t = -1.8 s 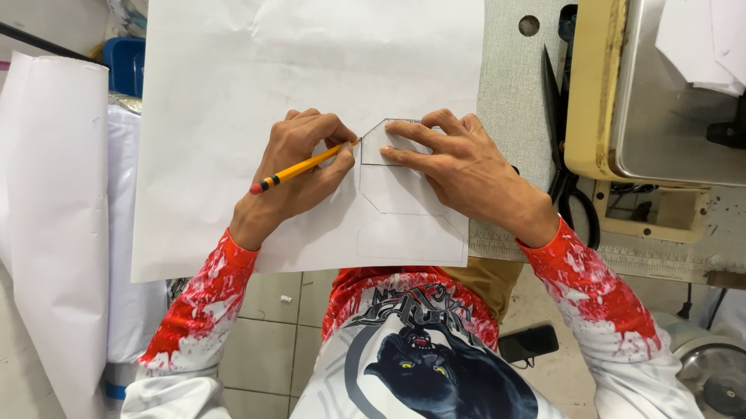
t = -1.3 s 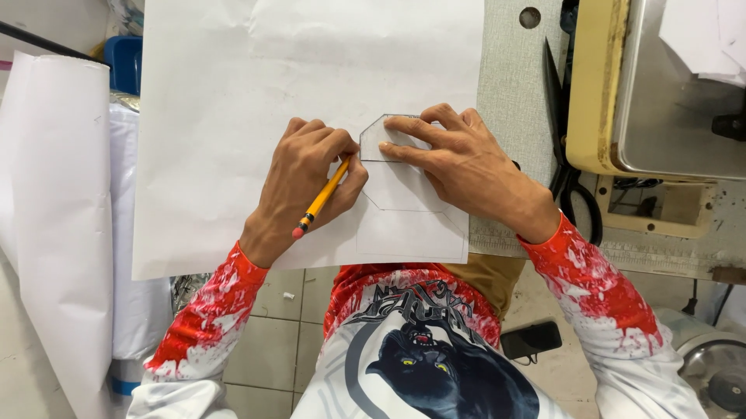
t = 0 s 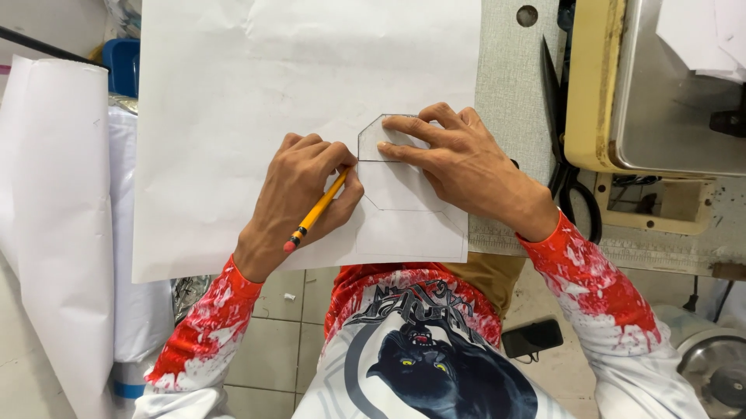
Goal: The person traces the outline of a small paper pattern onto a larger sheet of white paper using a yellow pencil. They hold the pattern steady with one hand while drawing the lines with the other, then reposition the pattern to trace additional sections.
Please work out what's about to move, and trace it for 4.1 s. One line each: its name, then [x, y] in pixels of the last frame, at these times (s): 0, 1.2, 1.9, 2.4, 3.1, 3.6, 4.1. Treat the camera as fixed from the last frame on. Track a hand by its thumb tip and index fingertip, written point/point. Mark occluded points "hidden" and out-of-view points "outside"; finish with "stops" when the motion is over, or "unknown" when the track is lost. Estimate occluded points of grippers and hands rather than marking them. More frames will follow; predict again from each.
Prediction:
yellow pencil: [321, 207] [351, 110] [373, 76] [374, 81] stops
small paper pattern: [409, 139] [433, 126] [423, 123] [426, 113] stops
left hand: [351, 172]/[357, 168] [403, 123]/[388, 59] [410, 109]/[416, 15] [410, 105]/[423, 24] [409, 116]/[422, 27] stops
right hand: [423, 155]/[382, 150] [437, 106]/[451, 83] [443, 112]/[450, 104] [445, 112]/[448, 95] [433, 129]/[448, 96] [433, 135]/[442, 96] [436, 136]/[443, 97]

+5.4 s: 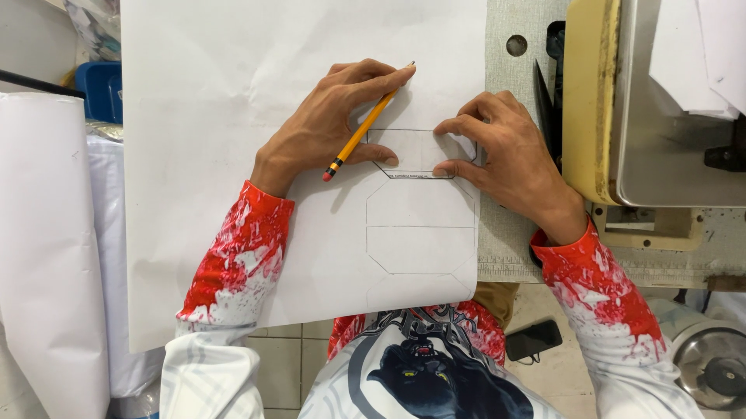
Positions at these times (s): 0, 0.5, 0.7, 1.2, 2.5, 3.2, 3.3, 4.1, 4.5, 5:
yellow pencil: [367, 123] [368, 123] [367, 123] [368, 123] [368, 123] [369, 123] [369, 125] [388, 162] [414, 187] [419, 193]
left hand: [403, 159]/[413, 71] [404, 161]/[413, 71] [403, 160]/[414, 71] [403, 161]/[414, 72] [404, 159]/[414, 71] [404, 158]/[415, 71] [404, 157]/[416, 75] [419, 154]/[457, 127] [419, 165]/[452, 141] [422, 163]/[451, 161]
right hand: [433, 170]/[440, 131] [433, 170]/[439, 131] [433, 170]/[439, 131] [432, 170]/[439, 131] [433, 170]/[439, 132] [432, 170]/[439, 131] [432, 170]/[439, 130] [435, 175]/[445, 138] [441, 165]/[446, 141] [457, 170]/[457, 147]

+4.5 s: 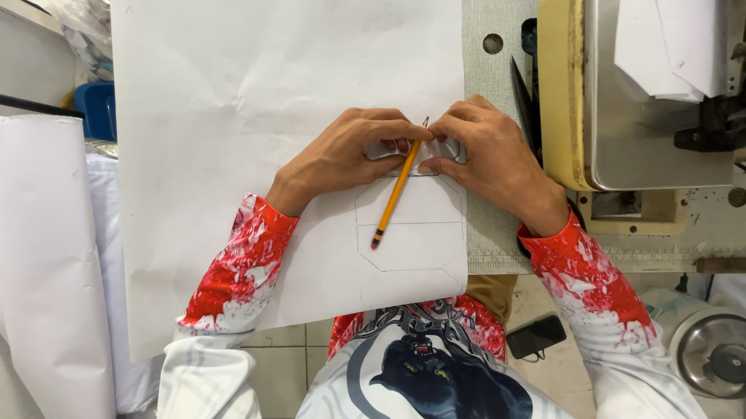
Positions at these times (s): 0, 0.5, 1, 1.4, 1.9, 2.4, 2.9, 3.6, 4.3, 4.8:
yellow pencil: [400, 184] [405, 190] [421, 200] [486, 279] [633, 322] [499, 199] [495, 190] [497, 195] [496, 196] [497, 204]
left hand: [404, 162]/[434, 138] [407, 161]/[434, 157] [407, 162]/[431, 139] [403, 165]/[439, 169] [398, 162]/[445, 164] [391, 161]/[445, 162] stops
right hand: [427, 163]/[430, 138] [442, 166]/[441, 144] [408, 214]/[406, 205] [483, 290]/[479, 273] [653, 316]/[564, 264] [476, 173]/[475, 149] [473, 164]/[470, 141] [475, 169]/[472, 149] [474, 168]/[470, 147] [476, 178]/[472, 157]

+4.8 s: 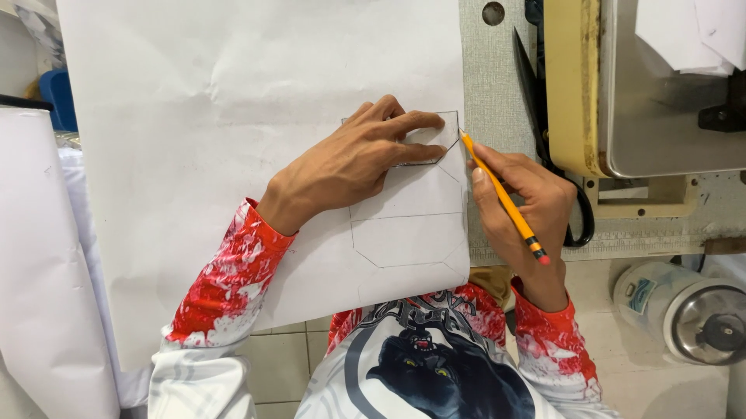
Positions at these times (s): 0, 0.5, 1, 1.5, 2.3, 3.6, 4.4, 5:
yellow pencil: [505, 197] [505, 203] [505, 196] [519, 215] [536, 142] [549, 125] stops
right hand: [481, 169]/[476, 145] [483, 175]/[476, 150] [480, 168]/[474, 142] [485, 183]/[485, 161] [470, 140]/[473, 159] [480, 122]/[483, 144] [487, 118]/[489, 141] [489, 117]/[491, 136]

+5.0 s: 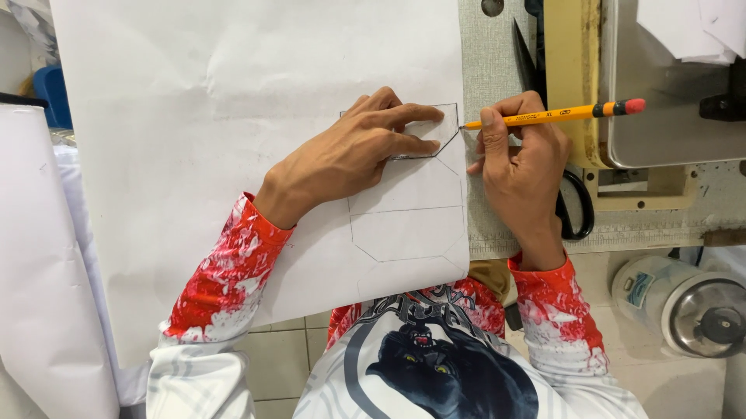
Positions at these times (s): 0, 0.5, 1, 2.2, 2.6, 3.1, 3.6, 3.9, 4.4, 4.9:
yellow pencil: [551, 115] [483, 137] [464, 141] [460, 136] [441, 68] [419, 78] [462, 78] [484, 81] [506, 85] [513, 87]
left hand: [391, 145]/[438, 149] [387, 144]/[439, 149] [398, 146]/[414, 141] [440, 191]/[425, 141] [440, 190]/[417, 142] [439, 189]/[420, 144] stops
right hand: [488, 108]/[490, 128] [457, 110]/[447, 105] [439, 135]/[441, 125] [436, 135]/[432, 114] [384, 92]/[387, 86] [371, 98]/[370, 97] [410, 92]/[408, 96] [430, 94]/[431, 100] [459, 96]/[462, 107] [469, 95]/[475, 108]

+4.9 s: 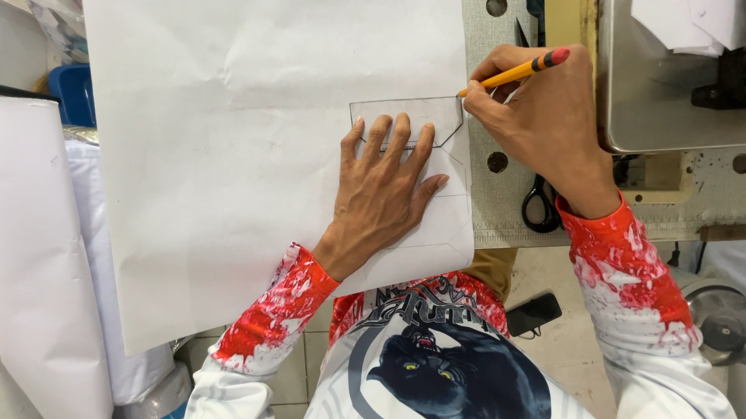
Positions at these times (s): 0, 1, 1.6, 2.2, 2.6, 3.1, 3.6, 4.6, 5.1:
yellow pencil: [513, 74] [453, 104] [431, 129] [410, 145] [361, 157] [301, 149] [318, 167] [333, 182] [335, 179]
left hand: [444, 175]/[427, 128] [440, 170]/[424, 132] [369, 147]/[385, 118] [382, 115]/[392, 113] [378, 125]/[379, 112] [342, 104]/[339, 77] [347, 129]/[345, 123] [353, 141]/[353, 136] [354, 138]/[355, 136]
right hand: [471, 83]/[477, 95] [421, 97]/[414, 100] [417, 130]/[409, 132] [410, 139]/[387, 136] [410, 135]/[394, 138] [424, 137]/[373, 146] [416, 144]/[379, 148] stops

